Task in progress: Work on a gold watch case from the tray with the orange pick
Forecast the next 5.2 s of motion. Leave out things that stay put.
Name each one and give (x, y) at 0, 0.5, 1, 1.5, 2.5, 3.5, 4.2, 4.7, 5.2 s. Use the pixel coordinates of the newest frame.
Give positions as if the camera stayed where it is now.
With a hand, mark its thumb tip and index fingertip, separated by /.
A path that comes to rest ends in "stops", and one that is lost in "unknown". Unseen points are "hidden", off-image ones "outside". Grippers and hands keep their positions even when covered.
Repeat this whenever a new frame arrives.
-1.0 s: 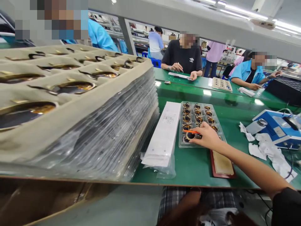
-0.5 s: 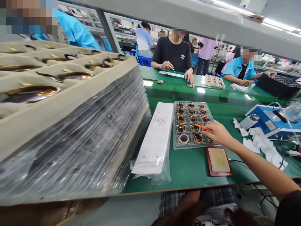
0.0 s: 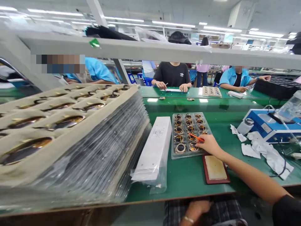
orange pick: (196, 137) (238, 143) (251, 161) (252, 159) (245, 161) (247, 159) (250, 164) (244, 164) (241, 160)
gold watch case: (194, 146) (212, 151) (234, 175) (237, 178) (236, 180) (232, 174) (231, 176) stops
left hand: (222, 209)/(225, 198) (203, 167)/(196, 153) (226, 176)/(225, 164) (239, 184)/(228, 171) (229, 179)/(229, 173) (230, 180)/(231, 174) (227, 177)/(223, 174) (228, 179)/(222, 172) (232, 181)/(221, 174)
right hand: (197, 145)/(198, 145) (216, 149)/(218, 152) (232, 168)/(229, 167) (232, 170)/(232, 170) (235, 180)/(229, 170) (233, 174)/(227, 166) (231, 171)/(228, 170) (227, 172)/(225, 170) (228, 176)/(226, 173)

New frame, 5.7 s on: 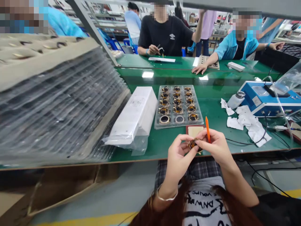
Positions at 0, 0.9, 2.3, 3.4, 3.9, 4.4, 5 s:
orange pick: (208, 129) (211, 129) (208, 134) (221, 127) stops
gold watch case: (196, 145) (197, 149) (197, 147) (205, 151) (210, 141) (199, 132) (198, 134)
left hand: (199, 146)/(193, 141) (205, 160)/(194, 144) (202, 149)/(196, 141) (206, 149)/(203, 137) (195, 133)/(195, 128) (200, 147)/(191, 125) (199, 146)/(190, 127)
right hand: (195, 142)/(196, 139) (195, 145)/(198, 142) (197, 147)/(198, 146) (211, 155)/(205, 150) (216, 137)/(205, 136) (198, 135)/(196, 130) (198, 140)/(194, 133)

